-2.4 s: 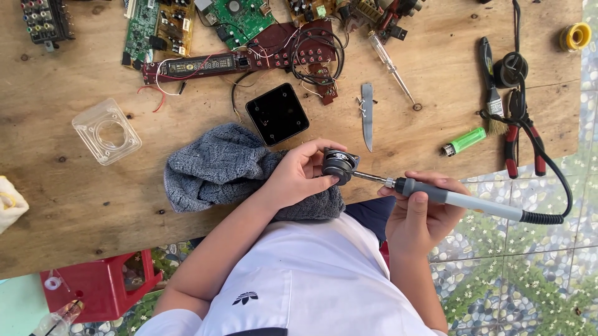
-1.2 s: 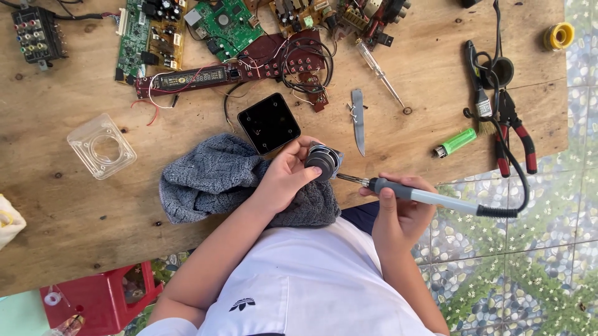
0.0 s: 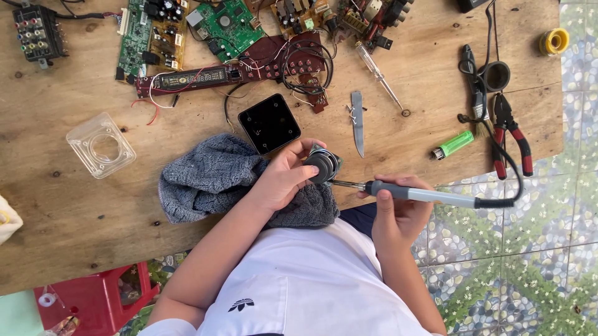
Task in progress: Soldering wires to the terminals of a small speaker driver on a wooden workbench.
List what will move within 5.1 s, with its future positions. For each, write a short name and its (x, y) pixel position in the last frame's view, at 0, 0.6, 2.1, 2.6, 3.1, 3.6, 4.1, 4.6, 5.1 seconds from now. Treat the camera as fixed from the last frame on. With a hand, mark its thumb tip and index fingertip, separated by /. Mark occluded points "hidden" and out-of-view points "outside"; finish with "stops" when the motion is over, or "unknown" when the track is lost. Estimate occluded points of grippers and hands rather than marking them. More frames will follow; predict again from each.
grey soldering iron: (411, 193) (405, 191) (413, 186) (426, 184) (427, 183) (411, 175) (422, 181) (398, 188) (424, 185)
left hand: (318, 171)/(325, 147) (320, 167)/(318, 144) (318, 164)/(314, 143) (318, 166)/(315, 146) (324, 174)/(319, 146) (331, 180)/(333, 148) (322, 172)/(315, 136) (323, 180)/(318, 149) (323, 178)/(321, 153)
right hand: (385, 189)/(401, 186) (383, 188)/(395, 184) (391, 183)/(403, 179) (405, 179)/(416, 174) (408, 179)/(419, 175) (390, 169)/(405, 163) (399, 174)/(411, 172) (376, 184)/(388, 180) (402, 182)/(413, 176)

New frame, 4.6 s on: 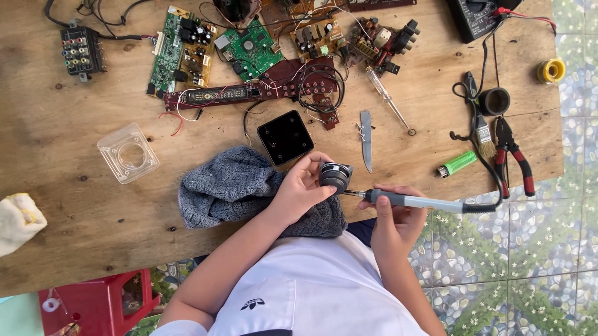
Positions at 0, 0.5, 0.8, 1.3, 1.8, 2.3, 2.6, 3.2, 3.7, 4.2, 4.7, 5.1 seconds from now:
small round speaker driver: (335, 176) (336, 176) (336, 184) (332, 180) (329, 176) (329, 175) (329, 175) (339, 187) (337, 180) (340, 185) (338, 187) (337, 192)
grey soldering iron: (406, 201) (431, 198) (435, 200) (436, 205) (440, 210) (430, 203) (447, 204) (429, 195) (438, 201) (417, 195) (422, 203) (418, 196)
left hand: (335, 192)/(331, 163) (335, 190)/(333, 166) (336, 195)/(337, 162) (332, 191)/(338, 164) (326, 182)/(334, 159) (326, 183)/(334, 159) (327, 182)/(335, 159) (339, 197)/(346, 169) (337, 189)/(341, 163) (343, 195)/(348, 166) (345, 200)/(351, 171) (344, 203)/(353, 176)
right hand: (385, 197)/(397, 193) (410, 195)/(420, 190) (414, 196)/(425, 191) (416, 202)/(427, 197) (419, 207)/(429, 201) (408, 199)/(420, 194) (422, 198)/(434, 193) (405, 188)/(418, 186) (414, 192)/(427, 190) (392, 190)/(405, 187) (398, 197)/(410, 192) (395, 191)/(408, 187)

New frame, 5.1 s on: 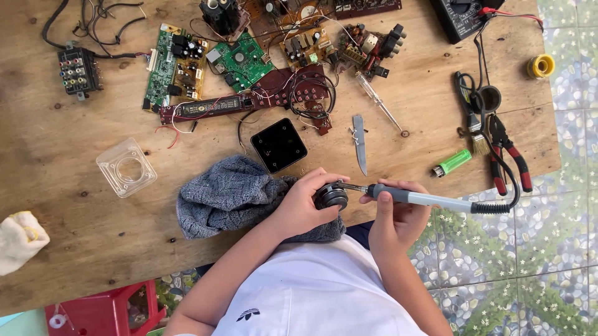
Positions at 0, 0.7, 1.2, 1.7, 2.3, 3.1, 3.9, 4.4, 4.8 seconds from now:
small round speaker driver: (332, 197) (331, 192) (336, 184) (331, 182) (333, 181) (326, 180) (328, 177) (328, 176) (325, 183)
grey soldering iron: (410, 197) (425, 202) (404, 208) (419, 209) (425, 195) (406, 210) (396, 208) (396, 206) (412, 213)
left hand: (339, 208)/(347, 180) (339, 203)/(344, 174) (336, 192)/(335, 168) (331, 189)/(334, 164) (335, 188)/(334, 163) (329, 189)/(332, 164) (327, 180)/(326, 163) (329, 179)/(325, 162) (330, 188)/(333, 166)
right hand: (387, 193)/(400, 188) (404, 198)/(414, 193) (384, 205)/(394, 201) (399, 205)/(409, 200) (405, 189)/(418, 186) (384, 206)/(396, 203) (376, 203)/(388, 200) (377, 203)/(389, 198) (391, 209)/(401, 203)

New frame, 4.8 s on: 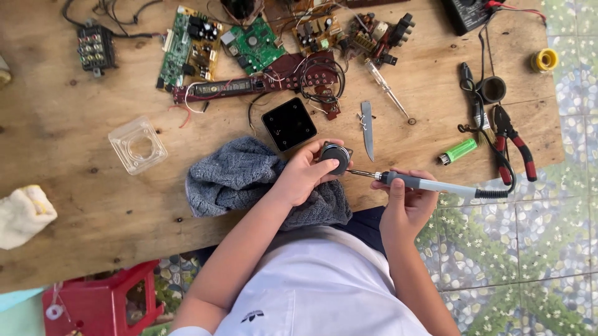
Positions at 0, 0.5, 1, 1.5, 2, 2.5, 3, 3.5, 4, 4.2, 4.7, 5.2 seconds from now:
small round speaker driver: (335, 159) (341, 132) (342, 128) (357, 122) (357, 122) (354, 126) (345, 118) (348, 117) (351, 115) (347, 117) (354, 132) (349, 141)
grey soldering iron: (421, 184) (419, 150) (408, 140) (426, 155) (413, 157) (417, 135) (419, 147) (405, 156) (412, 159) (416, 162) (444, 159) (456, 156)
left hand: (339, 163)/(342, 143) (346, 132)/(346, 118) (348, 127)/(351, 113) (348, 107)/(362, 105) (333, 94)/(367, 89) (345, 99)/(369, 103) (327, 92)/(356, 92) (329, 95)/(358, 92) (328, 95)/(356, 90) (328, 95)/(355, 91) (346, 102)/(371, 105) (349, 113)/(374, 119)
right hand: (401, 180)/(410, 176) (397, 151)/(407, 147) (387, 140)/(397, 136) (402, 151)/(412, 146) (388, 151)/(403, 144) (394, 130)/(408, 123) (397, 142)/(410, 137) (383, 153)/(392, 146) (391, 157)/(404, 143) (395, 161)/(415, 137) (419, 154)/(435, 143) (434, 155)/(447, 138)

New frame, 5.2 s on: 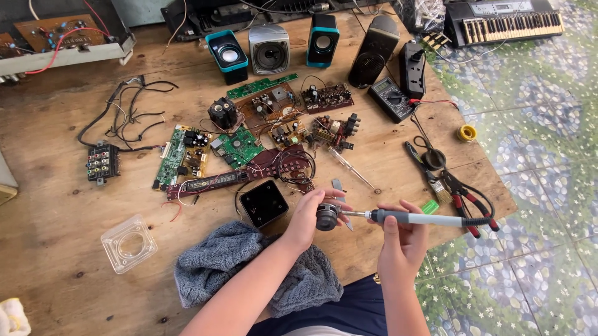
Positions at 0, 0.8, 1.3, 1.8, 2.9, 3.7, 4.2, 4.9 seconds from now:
small round speaker driver: (327, 216) (322, 213) (317, 206) (327, 198) (339, 199) (348, 210) (348, 218) (355, 221)
grey soldering iron: (410, 217) (395, 224) (392, 236) (392, 249) (410, 245) (423, 245) (415, 242) (422, 241)
left hand: (323, 194)/(344, 196) (319, 192)/(334, 190) (306, 185)/(322, 182) (320, 192)/(324, 184) (341, 208)/(339, 179) (347, 218)/(355, 194) (347, 224)/(351, 207) (353, 222)/(360, 209)
right hand: (393, 218)/(400, 204) (377, 221)/(383, 212) (374, 232)/(380, 225) (380, 245)/(388, 245) (397, 236)/(398, 234) (408, 234)/(412, 238) (401, 232)/(404, 235) (410, 231)/(413, 232)

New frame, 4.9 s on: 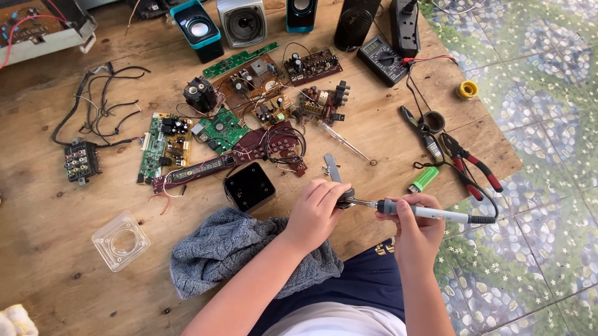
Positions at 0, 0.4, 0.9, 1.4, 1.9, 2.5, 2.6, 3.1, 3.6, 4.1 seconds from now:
grey soldering iron: (417, 211) (430, 206) (444, 206) (437, 205) (427, 211) (432, 211) (435, 211) (436, 213) (430, 211) (430, 208)
left hand: (343, 198)/(349, 184) (339, 199)/(351, 190) (347, 200)/(340, 177) (346, 200)/(344, 180) (337, 209)/(343, 186) (345, 203)/(335, 181) (347, 203)/(340, 176) (341, 201)/(345, 180) (343, 199)/(344, 180) (340, 197)/(336, 181)
right hand: (404, 201)/(407, 203) (419, 200)/(422, 201) (434, 197)/(437, 201) (426, 196)/(428, 200) (414, 203)/(417, 206) (422, 202)/(422, 205) (425, 203)/(425, 205) (421, 204)/(421, 206) (415, 204)/(415, 204) (416, 200)/(416, 200)

